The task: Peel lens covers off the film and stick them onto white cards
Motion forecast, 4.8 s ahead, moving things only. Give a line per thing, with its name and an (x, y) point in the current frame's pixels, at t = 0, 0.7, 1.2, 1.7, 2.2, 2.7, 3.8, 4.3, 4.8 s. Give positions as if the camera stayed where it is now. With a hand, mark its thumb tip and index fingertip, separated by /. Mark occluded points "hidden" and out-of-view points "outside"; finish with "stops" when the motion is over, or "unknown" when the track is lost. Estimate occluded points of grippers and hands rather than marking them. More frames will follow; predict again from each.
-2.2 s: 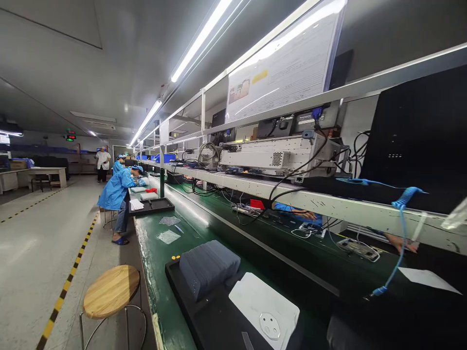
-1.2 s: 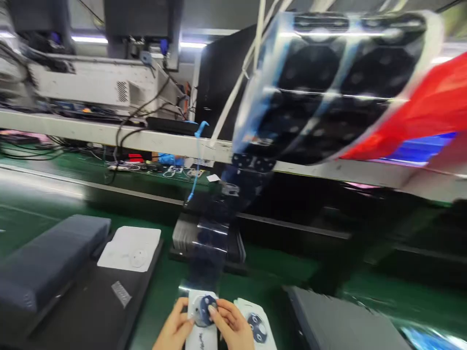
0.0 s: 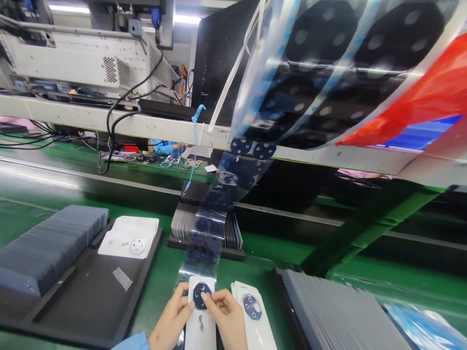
white phone back card: (201, 317) (202, 322) (201, 324) (204, 331) (202, 338) (257, 340) outside stops
white phone back card: (127, 241) (127, 241) (127, 241) (127, 241) (127, 241) (124, 244) (168, 321) (181, 337) (188, 345)
dark round lens cover: (201, 296) (203, 296) (200, 297) (204, 305) (206, 316) (256, 316) stops
left hand: (200, 300)/(196, 291) (200, 298)/(196, 298) (197, 295)/(188, 300) (206, 307)/(194, 304) (206, 303)/(196, 313) (137, 255)/(141, 234) (181, 277)/(180, 279) (192, 299)/(193, 302) (196, 305)/(194, 306)
right hand: (205, 294)/(212, 303) (204, 295)/(211, 302) (203, 296)/(218, 286) (211, 290)/(204, 300) (202, 319)/(203, 303) (259, 309)/(271, 290) outside/(185, 345) outside unknown

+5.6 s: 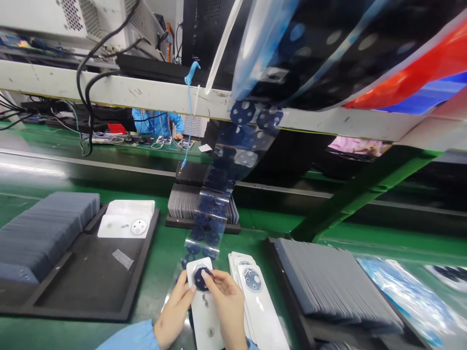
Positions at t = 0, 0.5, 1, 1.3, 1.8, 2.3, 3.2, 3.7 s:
white phone back card: (205, 305) (207, 308) (208, 310) (208, 311) (204, 305) (204, 311) stops

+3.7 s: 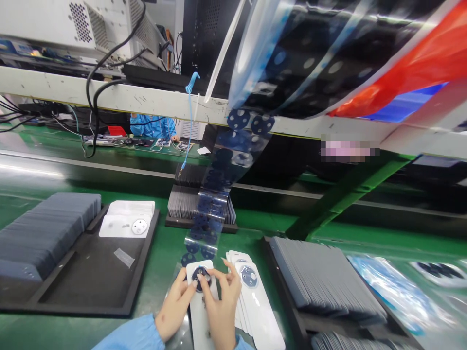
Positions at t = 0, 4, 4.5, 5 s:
white phone back card: hidden hidden (189, 269) (190, 283)
dark round lens cover: (201, 279) (248, 268) stops
dark round lens cover: hidden (206, 245) (218, 252) (196, 264)
right hand: (203, 277)/(206, 274) (203, 249)/(205, 242) (217, 250)/(217, 249) (197, 261)/(200, 268)

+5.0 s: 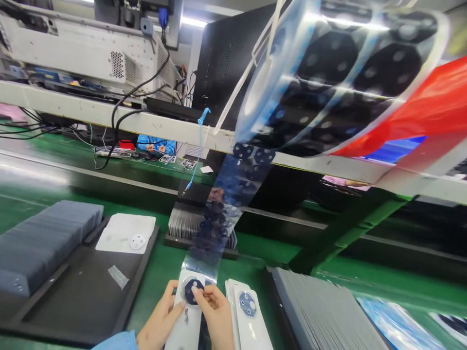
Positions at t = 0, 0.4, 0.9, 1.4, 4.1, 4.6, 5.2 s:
white phone back card: (186, 313) (188, 317) (189, 322) (187, 321) (265, 343) stops
white phone back card: (123, 238) (123, 238) (123, 238) (123, 238) (125, 238) (147, 289) (187, 344)
dark round lens cover: (193, 291) (193, 292) (193, 292) (191, 293) (259, 317) stops
left hand: (192, 297)/(187, 289) (190, 301)/(189, 286) (190, 302)/(188, 286) (188, 300)/(188, 288) (136, 241)/(134, 229) (161, 257)/(162, 265) (192, 300)/(190, 300)

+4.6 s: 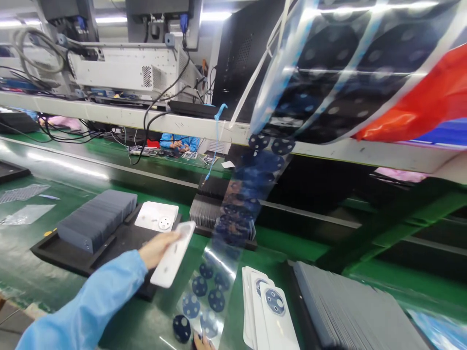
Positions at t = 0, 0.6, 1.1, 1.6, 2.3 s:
white phone back card: (173, 255) (204, 300) (206, 294) stops
dark round lens cover: hidden (230, 286) (211, 278) stops
left hand: (183, 234)/(184, 241) (210, 271)/(208, 273) (210, 278)/(212, 266) stops

